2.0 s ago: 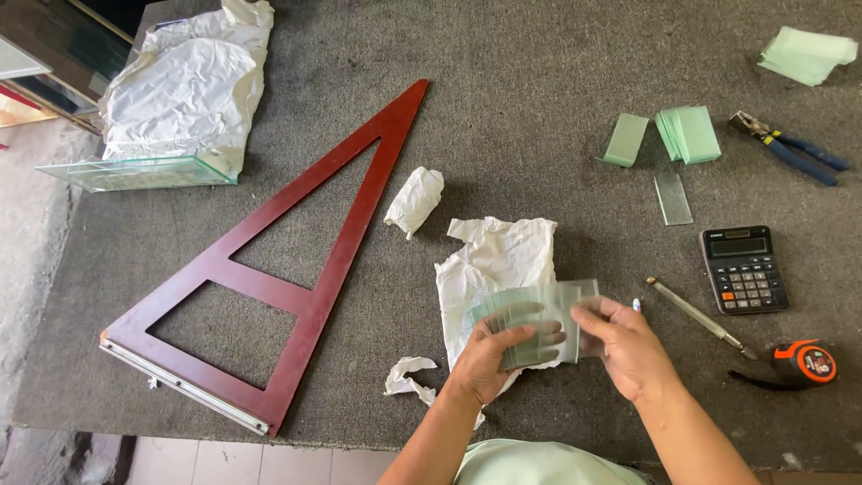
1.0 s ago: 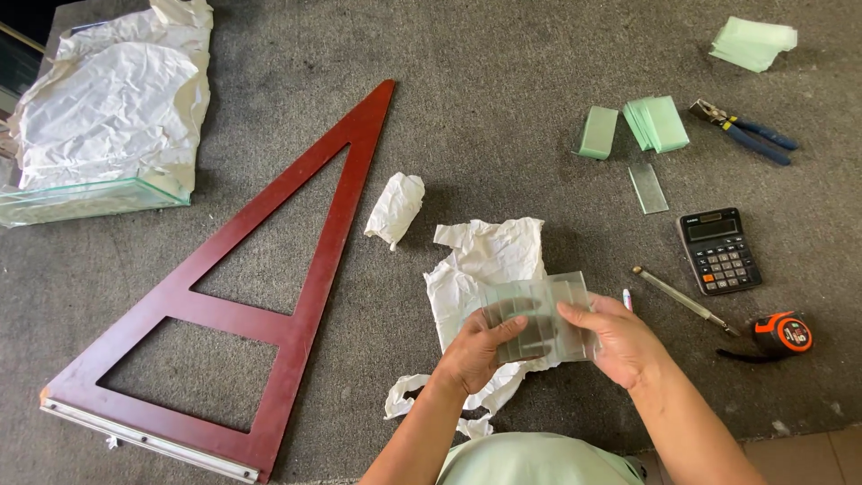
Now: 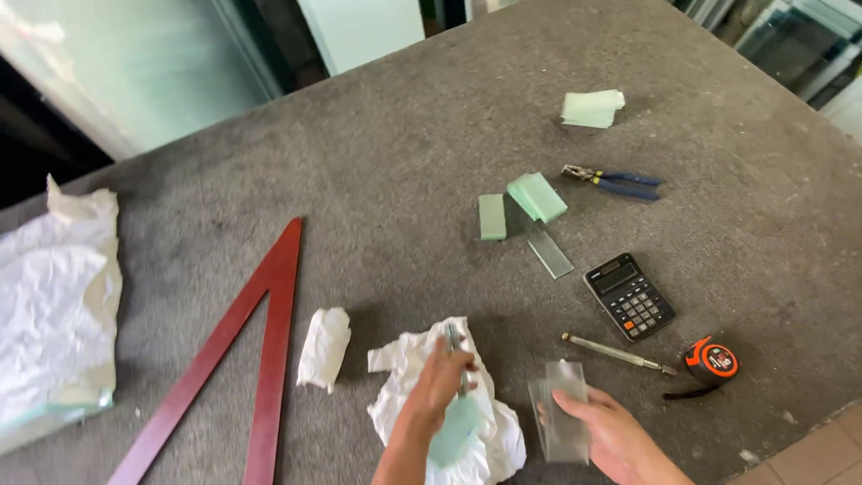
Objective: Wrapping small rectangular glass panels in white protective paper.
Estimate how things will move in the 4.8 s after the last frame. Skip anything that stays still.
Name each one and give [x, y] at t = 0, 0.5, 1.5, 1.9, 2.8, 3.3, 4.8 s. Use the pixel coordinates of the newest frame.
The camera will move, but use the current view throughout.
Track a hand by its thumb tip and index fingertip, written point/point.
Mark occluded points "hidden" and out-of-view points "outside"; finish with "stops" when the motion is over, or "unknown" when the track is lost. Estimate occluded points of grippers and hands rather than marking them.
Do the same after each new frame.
stack of small glass panels: [562, 414] [570, 353] [523, 385] outside [471, 455] [463, 449] [420, 455]
few small clear glass panels: [457, 357] [472, 221] [500, 240] stops
left hand: [468, 359]/[467, 352] [486, 228]/[448, 221] [531, 403]/[533, 417] [546, 449]/[562, 452] [469, 471]/[453, 437] [460, 469]/[446, 438] [432, 483]/[406, 482]
right hand: [557, 394]/[543, 391] [548, 412]/[545, 400] [539, 437]/[518, 405] outside/[527, 402] outside/[540, 412] [496, 468]/[448, 409] [487, 411]/[460, 375]

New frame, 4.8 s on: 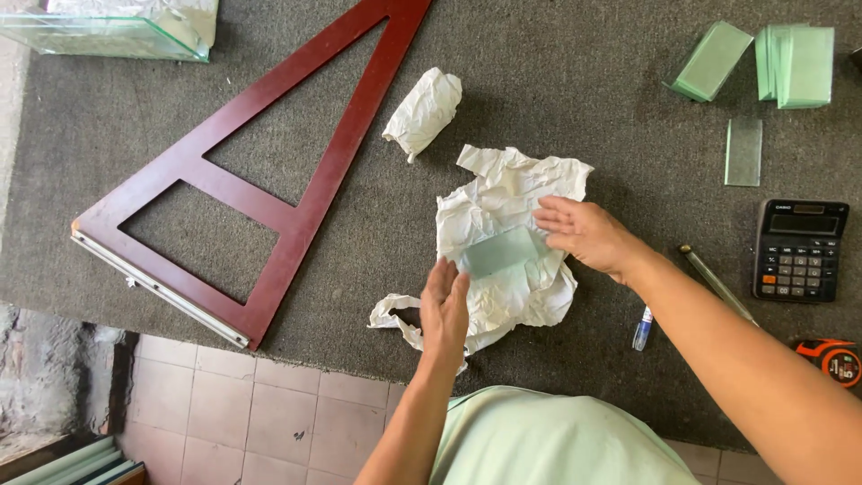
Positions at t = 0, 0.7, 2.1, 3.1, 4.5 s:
crumpled white paper sheet: [509, 242] [509, 242] [513, 233] [506, 212] [503, 214]
left hand: [467, 274]/[441, 258] [517, 345]/[490, 297] [474, 289]/[480, 291] [474, 261]/[471, 255] [528, 301]/[518, 249]
right hand: [552, 247]/[544, 200] [582, 296]/[563, 273] [536, 279]/[533, 269] [501, 240]/[520, 238] [540, 263]/[535, 253]

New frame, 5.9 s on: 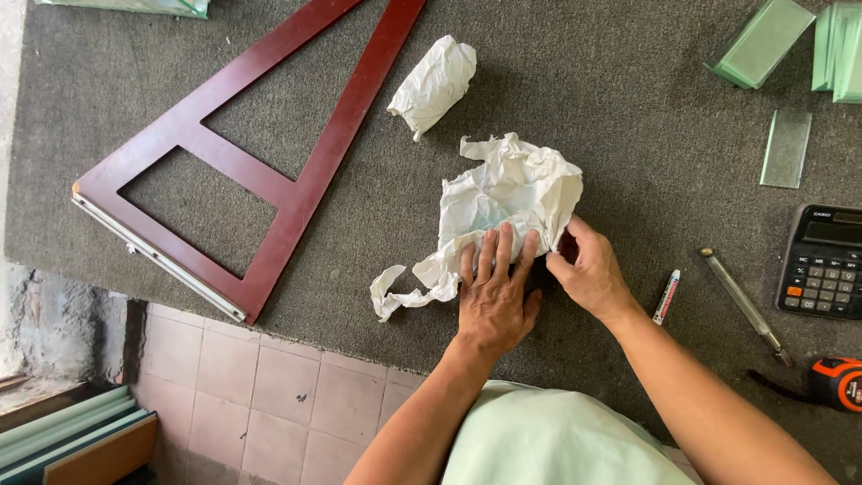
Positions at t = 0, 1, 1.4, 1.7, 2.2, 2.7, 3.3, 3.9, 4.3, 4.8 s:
crumpled white paper sheet: [509, 205] [491, 207] [488, 200] [489, 201] [495, 209] [496, 195] [491, 195] [487, 189] [477, 186] [496, 196]
left hand: [536, 292]/[535, 234] [526, 292]/[520, 225] [525, 285]/[523, 225] [543, 292]/[531, 228] [533, 298]/[556, 230] [543, 294]/[559, 225] [533, 282]/[548, 222] [529, 278]/[544, 218] [534, 270]/[544, 214] [545, 304]/[558, 227]
right hand: [549, 253]/[545, 241] [583, 237]/[568, 186] [563, 288]/[529, 231] [585, 269]/[539, 231] [514, 185]/[515, 181] [533, 193]/[523, 192] [494, 152]/[521, 124] [490, 139]/[486, 82] [528, 244]/[507, 195] [576, 253]/[544, 209]

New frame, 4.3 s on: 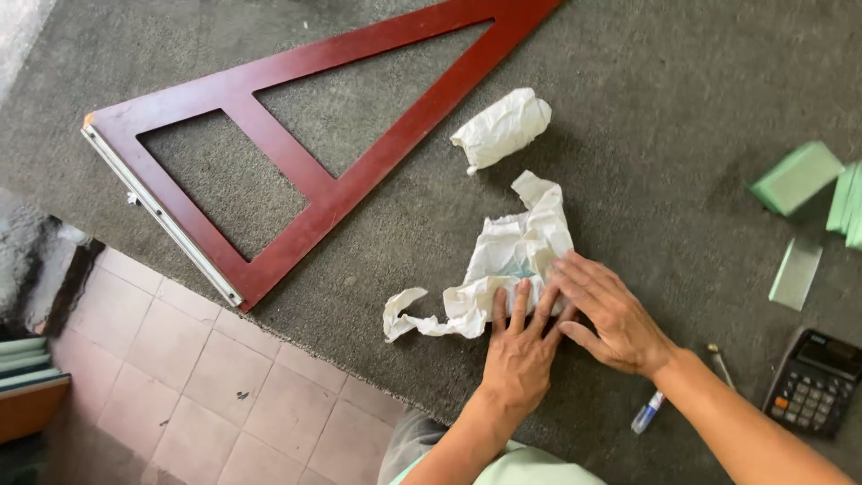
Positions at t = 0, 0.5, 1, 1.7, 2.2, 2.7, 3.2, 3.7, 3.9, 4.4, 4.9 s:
crumpled white paper sheet: [519, 253] [532, 268] [519, 283] [518, 280] [525, 282] [529, 281] [524, 270] [534, 272] stops
left hand: [545, 348]/[574, 299] [546, 384]/[580, 314] [529, 378]/[549, 344] [495, 320]/[464, 311] [525, 382]/[520, 336] [495, 350]/[491, 322] [491, 311]/[481, 313] [515, 309]/[492, 292] [514, 316]/[509, 302] [507, 307]/[507, 300] [540, 322]/[527, 287]
right hand: [560, 325]/[552, 273] [597, 345]/[585, 297] [538, 371]/[543, 322] [525, 334]/[544, 314] [521, 319]/[545, 329] [515, 321]/[547, 325] [515, 319]/[546, 321] [519, 317]/[548, 323] [525, 318]/[548, 324] [549, 315]/[547, 311] [546, 320]/[544, 308]

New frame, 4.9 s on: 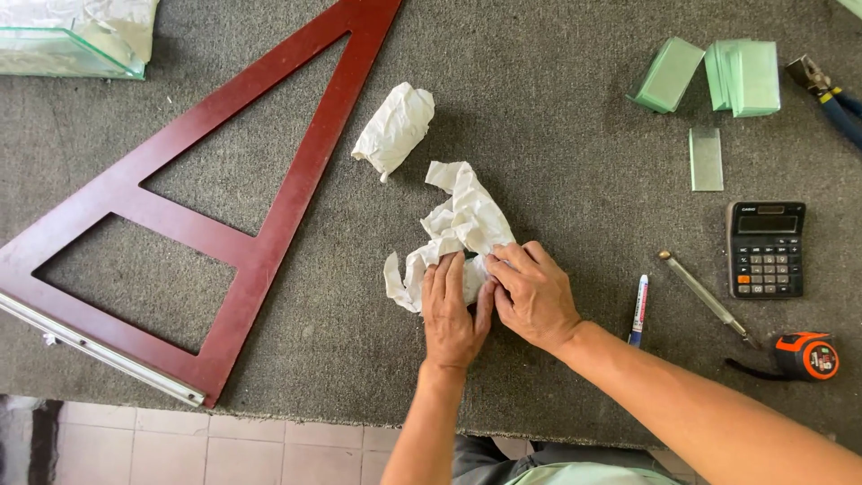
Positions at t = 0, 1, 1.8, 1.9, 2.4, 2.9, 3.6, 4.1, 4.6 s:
crumpled white paper sheet: [466, 232] [480, 254] [472, 239] [471, 235] [467, 238] [461, 243] [458, 244] [458, 243] [454, 235]
torn white paper strip: [405, 280] [424, 211] [557, 89] stops
left hand: [489, 282]/[465, 255] [471, 305]/[476, 258] [468, 302]/[471, 254] [472, 301]/[470, 252] [464, 302]/[466, 251] [482, 306]/[445, 253] [470, 309]/[459, 281] [460, 300]/[457, 278] [462, 283]/[457, 259]
right hand: [495, 277]/[488, 267] [451, 217]/[447, 212] [509, 286]/[497, 231] [495, 301]/[490, 237] [501, 296]/[475, 251] [501, 285]/[488, 268] [499, 290]/[479, 265] [498, 288]/[471, 267] [491, 278]/[464, 258]

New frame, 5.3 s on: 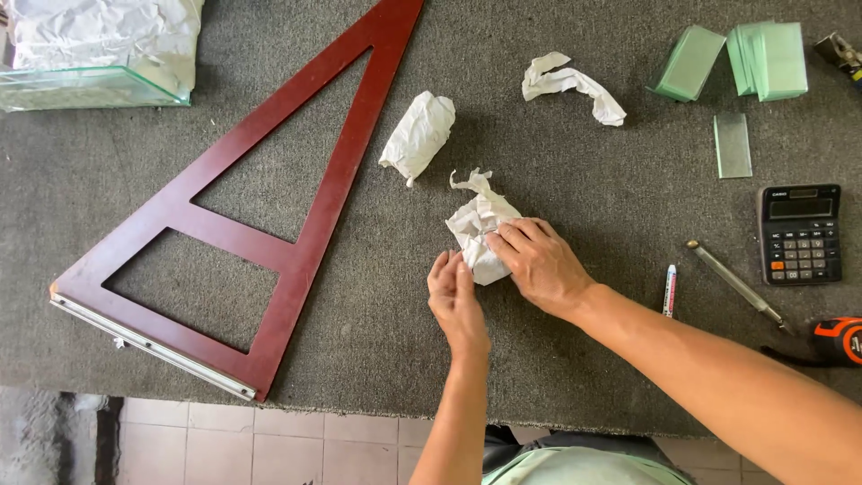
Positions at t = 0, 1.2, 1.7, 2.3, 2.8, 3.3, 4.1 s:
crumpled white paper sheet: [485, 232] [484, 229] [489, 226] [481, 216] [493, 218] [494, 209] [478, 189]
left hand: [460, 264]/[460, 254] [461, 225]/[459, 213] [430, 234]/[478, 215] [495, 259]/[477, 235] [484, 235]/[473, 223] [475, 225]/[473, 216] [455, 214]/[457, 187]
right hand: [515, 258]/[494, 243] [503, 245]/[469, 239] [510, 249]/[476, 242] [515, 243]/[472, 229] [512, 226]/[517, 223] [493, 206]/[502, 201] [502, 216]/[483, 180]

